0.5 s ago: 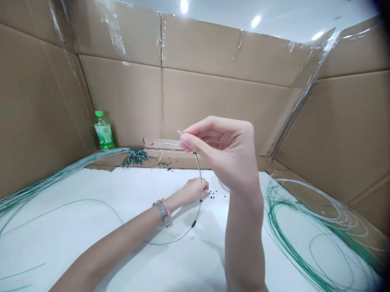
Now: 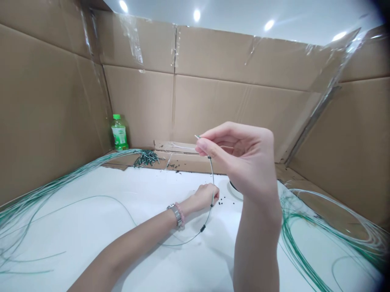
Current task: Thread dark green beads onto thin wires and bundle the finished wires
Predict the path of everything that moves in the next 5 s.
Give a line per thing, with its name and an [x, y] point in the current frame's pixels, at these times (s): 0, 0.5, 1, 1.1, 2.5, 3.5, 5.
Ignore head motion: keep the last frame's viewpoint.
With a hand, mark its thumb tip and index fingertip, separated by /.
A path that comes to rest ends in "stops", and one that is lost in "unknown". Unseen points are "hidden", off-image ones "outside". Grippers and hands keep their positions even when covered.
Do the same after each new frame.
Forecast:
thin green wire with beads: [167, 245] [133, 239] [99, 249] [98, 249] [101, 238] [93, 251] [98, 241]
dark green bead: hidden [193, 154] [164, 141] [165, 143] [169, 146] [167, 146] [166, 142]
right hand: [197, 141]/[199, 149] [193, 140]/[192, 144] [174, 150]/[170, 152] [174, 152]/[168, 153] [177, 153]/[169, 158] [170, 155]/[166, 157] [176, 147]/[167, 153]

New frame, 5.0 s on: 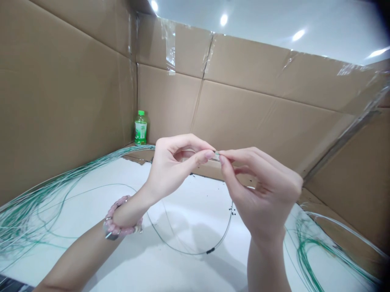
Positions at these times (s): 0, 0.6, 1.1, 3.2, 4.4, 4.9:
thin green wire with beads: [160, 237] [154, 235] [152, 238] [226, 256] [162, 249] [164, 248]
left hand: [216, 154]/[216, 155] [215, 158]/[218, 160] [211, 153]/[215, 160] [239, 198]/[235, 196] [226, 169]/[216, 164] [218, 167]/[217, 162]
right hand: [225, 159]/[218, 164] [223, 160]/[217, 164] [214, 158]/[211, 159] [265, 150]/[265, 158] [220, 172]/[221, 177] [224, 172]/[221, 178]

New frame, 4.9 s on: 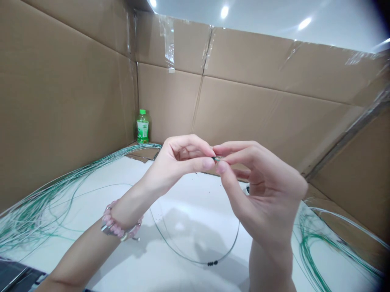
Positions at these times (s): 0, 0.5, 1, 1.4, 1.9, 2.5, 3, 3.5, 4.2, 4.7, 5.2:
dark green bead: [214, 158] [215, 160] [215, 161] [216, 162] [219, 163] [217, 162] [218, 163] stops
left hand: [215, 162]/[214, 157] [215, 163]/[216, 158] [216, 167]/[218, 161] [217, 168]/[219, 161] [220, 170]/[223, 165] [219, 168]/[217, 163] [224, 176]/[223, 166] [220, 173]/[225, 168] [219, 170]/[225, 170] [218, 170]/[227, 171] [217, 167]/[222, 169]
right hand: [221, 167]/[218, 173] [221, 167]/[218, 173] [222, 168]/[216, 174] [223, 167]/[219, 174] [224, 168]/[222, 177] [224, 170]/[221, 180] [225, 171]/[221, 179] [226, 174]/[220, 182] [226, 173]/[219, 176] [225, 174]/[219, 175] [224, 170]/[217, 176]

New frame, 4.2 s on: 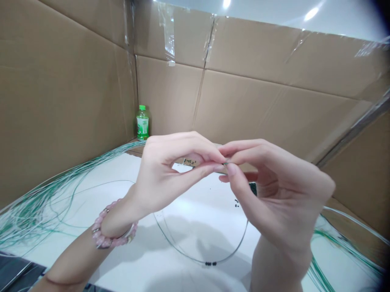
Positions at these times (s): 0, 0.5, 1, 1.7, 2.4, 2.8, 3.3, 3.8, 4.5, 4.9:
dark green bead: [224, 163] [224, 163] [223, 162] [220, 157] [222, 157] [220, 153] stops
left hand: [222, 167]/[230, 167] [222, 167]/[231, 168] [220, 164]/[226, 166] [221, 160]/[225, 159] [223, 159]/[228, 159] [229, 156]/[222, 157] [229, 160]/[229, 156] [226, 155]/[227, 155] [225, 158]/[226, 154] [221, 151]/[229, 151]
right hand: [230, 170]/[223, 173] [229, 171]/[223, 173] [228, 167]/[221, 173] [230, 163]/[224, 171] [233, 161]/[226, 170] [227, 163]/[223, 168] [232, 160]/[230, 171] [231, 162]/[226, 169] [227, 161]/[224, 172] [224, 160]/[222, 162]

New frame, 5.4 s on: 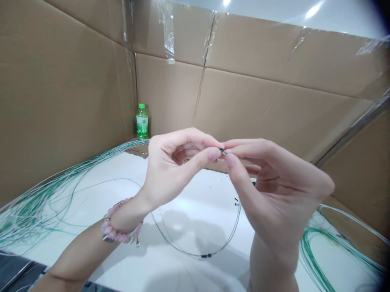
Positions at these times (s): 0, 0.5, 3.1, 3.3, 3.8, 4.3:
thin green wire with beads: [164, 236] [163, 235] [190, 238] [175, 236] [168, 234] [167, 235]
dark green bead: hidden hidden [229, 153] [216, 143] [218, 147] [218, 149]
left hand: [224, 148]/[225, 151] [219, 153]/[226, 156] [229, 148]/[223, 157] [218, 139]/[215, 149] [219, 140]/[218, 152] [221, 140]/[217, 155]
right hand: [226, 160]/[220, 163] [229, 161]/[218, 159] [248, 145]/[251, 151] [229, 150]/[230, 156] [221, 155]/[224, 161] [221, 156]/[224, 161]

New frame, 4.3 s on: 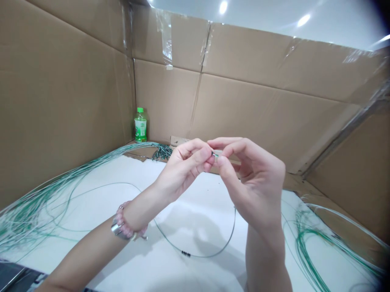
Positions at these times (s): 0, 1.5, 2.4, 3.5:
thin green wire with beads: [164, 236] [164, 235] [160, 232] [160, 229]
left hand: [215, 145]/[212, 159] [218, 153]/[220, 158] [218, 156]/[221, 157] [213, 150]/[212, 155]
right hand: [216, 160]/[219, 165] [217, 164]/[221, 169] [221, 158]/[218, 162] [217, 157]/[229, 151]

